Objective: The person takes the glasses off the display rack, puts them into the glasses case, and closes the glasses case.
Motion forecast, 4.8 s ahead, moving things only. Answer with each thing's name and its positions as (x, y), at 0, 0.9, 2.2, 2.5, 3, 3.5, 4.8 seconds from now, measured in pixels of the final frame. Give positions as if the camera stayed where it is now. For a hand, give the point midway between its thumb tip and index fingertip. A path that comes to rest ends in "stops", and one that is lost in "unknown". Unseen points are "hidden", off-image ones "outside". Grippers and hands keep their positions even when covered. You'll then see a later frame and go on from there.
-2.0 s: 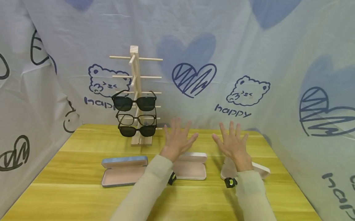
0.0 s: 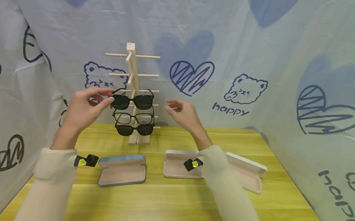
black sunglasses: (131, 101) (131, 101) (134, 102) (140, 107) (152, 116) (163, 126) (174, 144)
left hand: (116, 96) (111, 96) (111, 96) (115, 100) (128, 109) (139, 117) (153, 136)
right hand: (166, 106) (152, 98) (159, 95) (164, 99) (174, 107) (183, 116) (190, 133)

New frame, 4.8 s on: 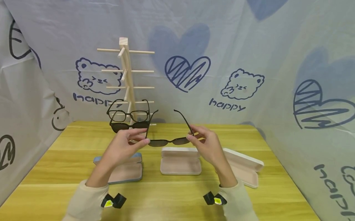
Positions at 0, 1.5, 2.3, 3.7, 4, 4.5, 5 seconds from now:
black sunglasses: (170, 142) (168, 146) (167, 147) (167, 149) (166, 149) (162, 150) (153, 158)
left hand: (149, 134) (148, 138) (148, 138) (150, 142) (150, 142) (145, 144) (137, 151)
right hand: (187, 130) (181, 138) (181, 140) (180, 140) (179, 141) (176, 142) (168, 149)

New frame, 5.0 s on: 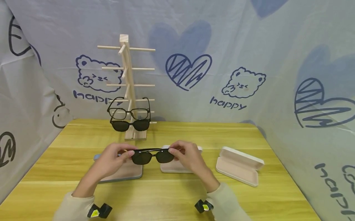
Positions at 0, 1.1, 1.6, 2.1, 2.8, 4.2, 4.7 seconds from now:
black sunglasses: (154, 157) (125, 168) (121, 169) stops
left hand: (138, 149) (110, 161) (106, 162) (104, 163) (104, 164) (102, 151) (103, 153)
right hand: (168, 148) (144, 159) (141, 160) (140, 160) (139, 161) (139, 151) (138, 152)

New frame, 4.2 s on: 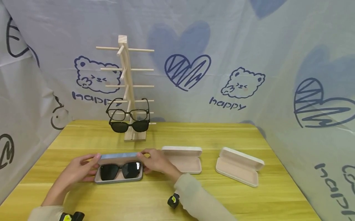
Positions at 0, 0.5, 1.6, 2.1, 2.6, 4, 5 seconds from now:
left hand: (102, 152) (102, 154) (103, 161) (103, 165) (103, 167) (100, 111) (112, 107)
right hand: (139, 152) (137, 153) (138, 160) (139, 164) (140, 165) (156, 129) (147, 112)

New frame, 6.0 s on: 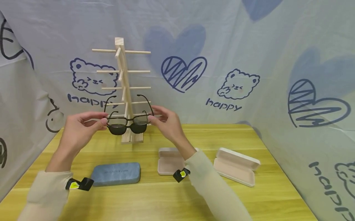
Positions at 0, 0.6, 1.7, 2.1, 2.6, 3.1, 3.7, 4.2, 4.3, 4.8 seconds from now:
black-framed clear glasses: (129, 121) (141, 133) (161, 146) (163, 148) (162, 150) (162, 151) (163, 152) stops
left hand: (110, 117) (120, 124) (140, 135) (141, 137) (142, 139) (143, 140) (144, 142) (146, 144) stops
right hand: (150, 112) (161, 122) (179, 134) (179, 138) (178, 143) stops

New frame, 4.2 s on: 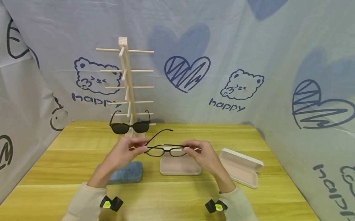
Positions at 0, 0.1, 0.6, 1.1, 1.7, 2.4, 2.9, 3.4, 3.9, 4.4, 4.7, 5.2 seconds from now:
black-framed clear glasses: (167, 151) (167, 151) (167, 150) (170, 151) (174, 153) (179, 157) (180, 160) (181, 162) stops
left hand: (149, 143) (149, 143) (150, 143) (152, 145) (157, 147) (162, 151) (163, 153) (165, 156) stops
right hand: (181, 145) (181, 145) (181, 144) (183, 144) (187, 147) (192, 150) (194, 155) (195, 158) (195, 159) stops

